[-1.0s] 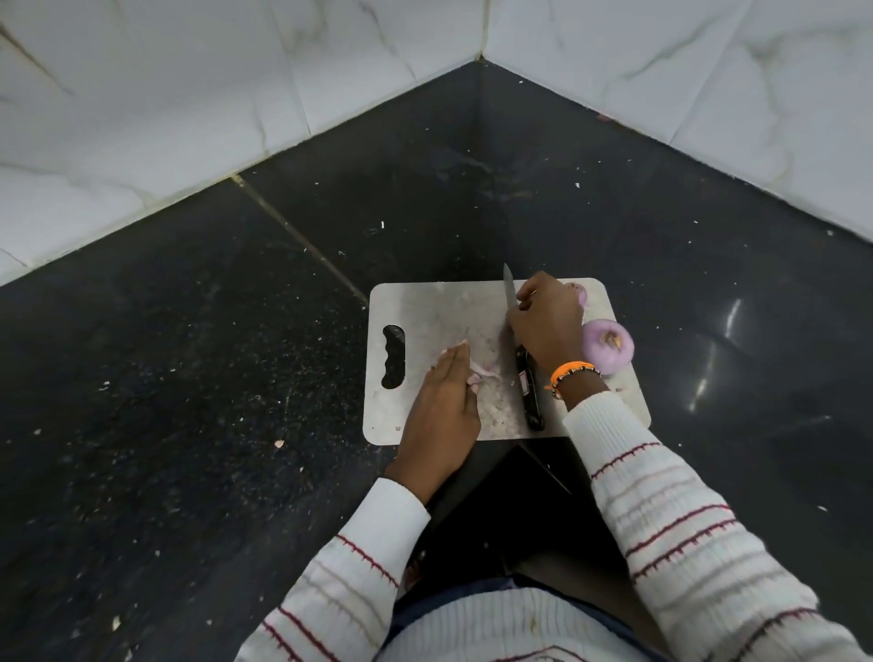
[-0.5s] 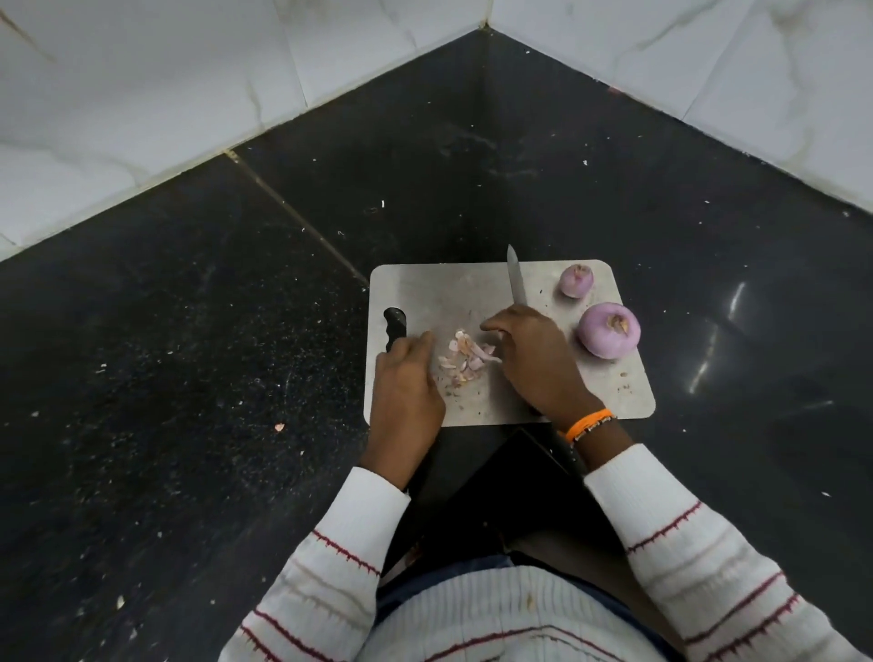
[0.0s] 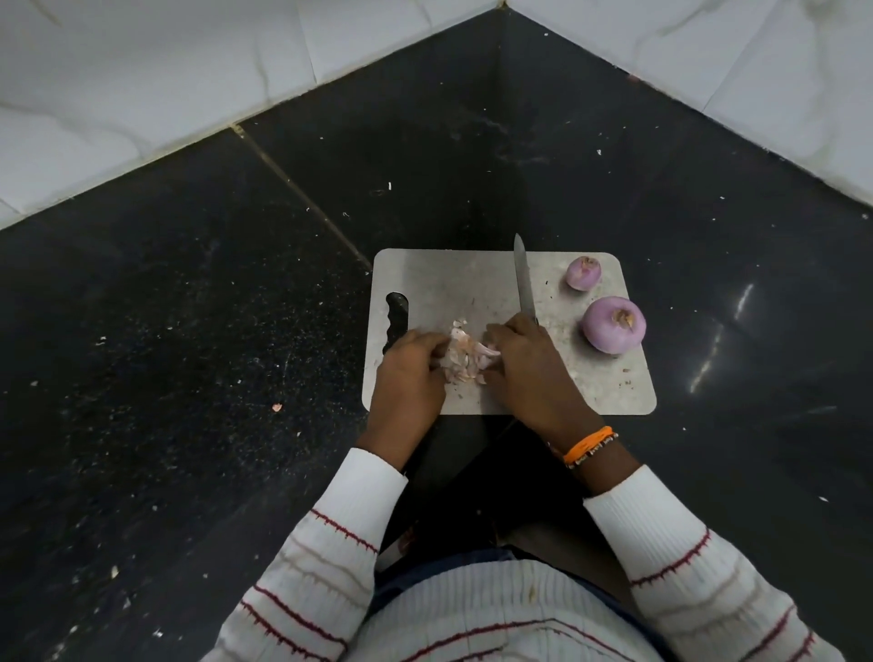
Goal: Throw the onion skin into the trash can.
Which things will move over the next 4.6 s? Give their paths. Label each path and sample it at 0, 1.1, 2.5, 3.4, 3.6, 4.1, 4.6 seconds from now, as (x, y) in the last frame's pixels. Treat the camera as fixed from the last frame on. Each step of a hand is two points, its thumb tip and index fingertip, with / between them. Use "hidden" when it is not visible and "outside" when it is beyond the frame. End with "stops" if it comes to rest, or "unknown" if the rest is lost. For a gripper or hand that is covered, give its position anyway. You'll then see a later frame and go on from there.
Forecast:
onion skin scraps: (467, 356) (458, 369) hidden (423, 515) (370, 657) outside hidden
left hand: (431, 369)/(448, 333) (423, 359)/(436, 340) (502, 356)/(513, 357) (392, 493)/(405, 489) (346, 647)/(353, 648) outside outside
right hand: (496, 367)/(489, 348) (479, 355)/(460, 352) (573, 343)/(567, 319) (436, 513)/(420, 503) (383, 646)/(362, 649) outside outside

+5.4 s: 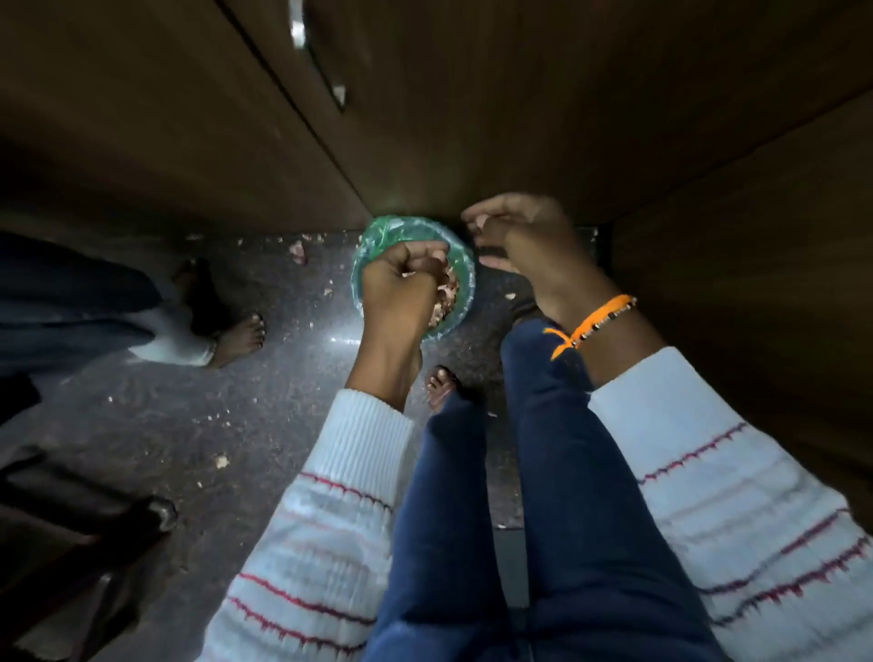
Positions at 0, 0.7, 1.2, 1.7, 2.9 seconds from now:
left hand: (431, 259)/(448, 248) outside unknown

